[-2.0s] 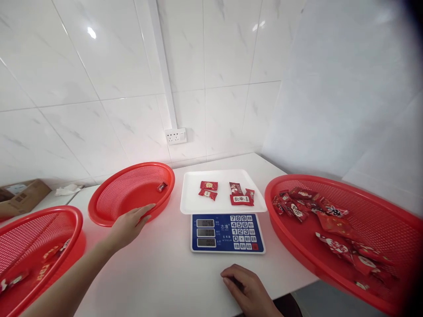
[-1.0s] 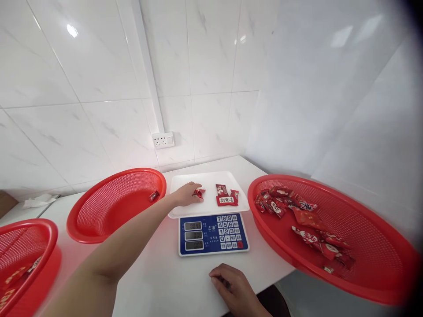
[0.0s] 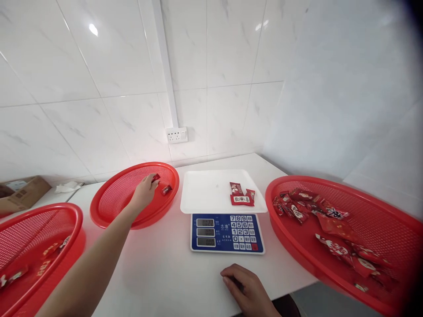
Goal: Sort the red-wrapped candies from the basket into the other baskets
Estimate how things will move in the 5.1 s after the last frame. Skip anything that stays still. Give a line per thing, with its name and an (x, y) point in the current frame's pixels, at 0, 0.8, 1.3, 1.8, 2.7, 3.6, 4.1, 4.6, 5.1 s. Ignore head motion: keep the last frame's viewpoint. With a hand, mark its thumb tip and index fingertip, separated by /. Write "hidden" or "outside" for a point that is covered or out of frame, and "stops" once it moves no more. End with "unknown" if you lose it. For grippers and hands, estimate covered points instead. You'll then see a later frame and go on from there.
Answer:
pair of small red-wrapped candies: (155, 178) (159, 188) (162, 194) (165, 201) hidden hidden hidden hidden hidden
bunch of three red and white candies: (242, 195) (242, 195) (242, 195) (248, 194) (210, 176) (151, 189) (159, 208) stops
left hand: (159, 180)/(160, 180) (160, 192)/(162, 179) (190, 189)/(191, 180) (257, 204)/(250, 187) (212, 174)/(210, 174) (157, 178)/(156, 176) (167, 187)/(163, 187) (167, 191)/(167, 191) unknown

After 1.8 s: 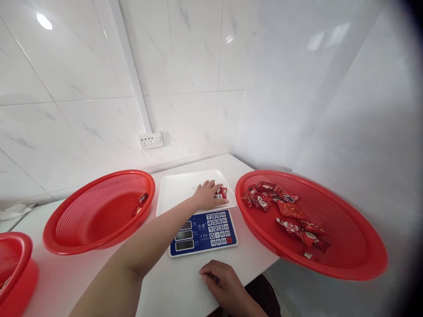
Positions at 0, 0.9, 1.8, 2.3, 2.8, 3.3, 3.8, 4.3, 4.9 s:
bunch of three red and white candies: (220, 193) (182, 180) (122, 200) (130, 220) stops
left hand: (228, 201)/(223, 186) (186, 177)/(184, 178) (129, 188)/(129, 185) (141, 196)/(138, 196) (141, 200)/(142, 200) unknown
right hand: (205, 275)/(199, 277) (204, 276)/(200, 280) (203, 276)/(199, 281) (202, 276)/(199, 281) (202, 276)/(199, 281) (202, 276)/(199, 281) (202, 275)/(198, 280) (280, 220)/(272, 214) (275, 213)/(272, 206)

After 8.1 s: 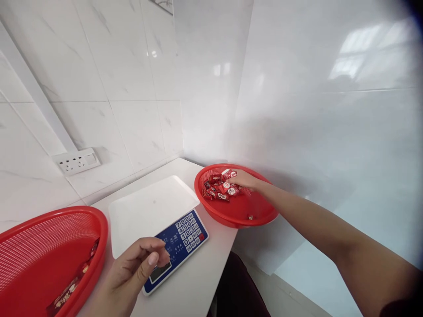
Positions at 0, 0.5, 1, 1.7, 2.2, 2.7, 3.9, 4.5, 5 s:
red candy with round white label: (227, 186) (155, 225) (121, 224) (115, 223) (131, 224) (160, 204) (159, 220) stops
dark red candy with white label: (233, 191) (165, 235) (133, 234) (125, 241) (132, 248) (124, 232) (184, 206) hidden hidden
red and white patterned candy: (229, 173) (159, 205) (152, 198) (153, 209) stops
left hand: (155, 248)/(159, 246) (152, 229)/(157, 214) (125, 225)/(128, 219) (120, 225)/(125, 222) (133, 225)/(139, 228) (131, 226)/(120, 216) (153, 235)/(153, 227) stops
right hand: (227, 182)/(227, 180) (160, 215)/(163, 209) (153, 205)/(157, 198) (169, 198)/(167, 188) (159, 195)/(156, 199) (163, 201)/(164, 205) (187, 202)/(182, 197) (163, 230)/(159, 214) (167, 221)/(164, 197)

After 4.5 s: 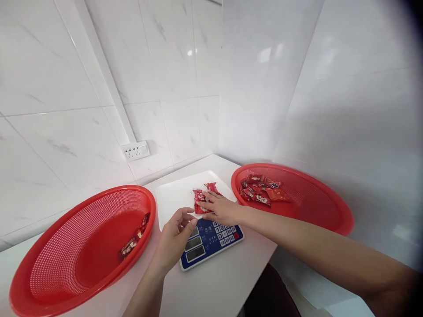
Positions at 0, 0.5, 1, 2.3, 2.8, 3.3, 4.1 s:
orange-red packet with gold print: (278, 195) (278, 195) hidden hidden (268, 197) (238, 185) (219, 195)
dark red candy with white print: hidden hidden hidden hidden (262, 182) (241, 169) hidden
left hand: (196, 219)/(195, 213) (195, 217)/(195, 212) (191, 216)/(190, 210) (196, 217)/(195, 211) (196, 217)/(194, 211) (196, 216)/(195, 212) (176, 208)/(173, 201)
right hand: (201, 217)/(196, 202) (204, 210)/(201, 188) (227, 178)/(223, 165) unknown

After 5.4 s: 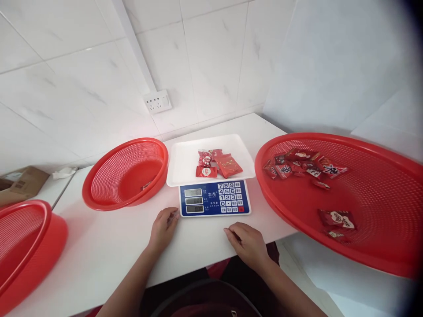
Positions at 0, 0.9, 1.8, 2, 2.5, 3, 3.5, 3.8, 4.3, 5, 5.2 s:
red and white patterned candy: (205, 159) (205, 159) (205, 159) (205, 159) (199, 157) (210, 153) (316, 173) (340, 208) stops
small dark red candy: hidden hidden hidden hidden hidden hidden hidden (324, 181) (268, 146) (198, 164) (198, 164)
right hand: (227, 229)/(230, 238) (228, 204)/(224, 200) (213, 161)/(206, 151) (211, 154)/(207, 151) (196, 162)/(197, 154) (215, 141)/(216, 142) (325, 167)/(315, 170) (315, 181)/(316, 178) (261, 156)/(256, 150) (193, 172)/(189, 157) (195, 173)/(190, 155)

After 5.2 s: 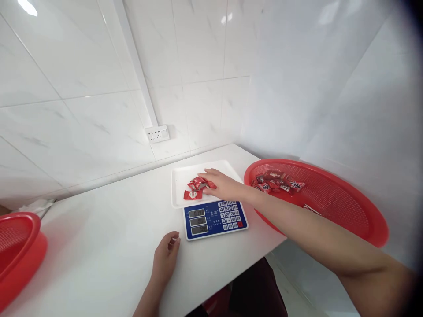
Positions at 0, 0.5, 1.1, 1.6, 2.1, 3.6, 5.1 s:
red candy with round white label: (193, 195) (193, 195) (193, 195) (194, 195) (190, 186) hidden hidden
orange-red packet with gold print: (231, 181) (231, 181) (231, 181) (231, 181) (231, 181) (187, 164) (151, 202)
red plastic basket: (17, 251) (24, 243) (124, 204) (135, 204) stops
left hand: (178, 238)/(178, 235) (76, 219)/(62, 220) (146, 220)/(142, 219) (201, 197)/(196, 186) (193, 187)/(192, 184) (186, 171)/(184, 166) (188, 199)/(189, 186)
right hand: (203, 192)/(197, 177) (225, 253)/(219, 254) (226, 254)/(221, 255) (227, 254)/(220, 255) (227, 254)/(221, 256) (228, 254)/(221, 256) (274, 198)/(268, 181)

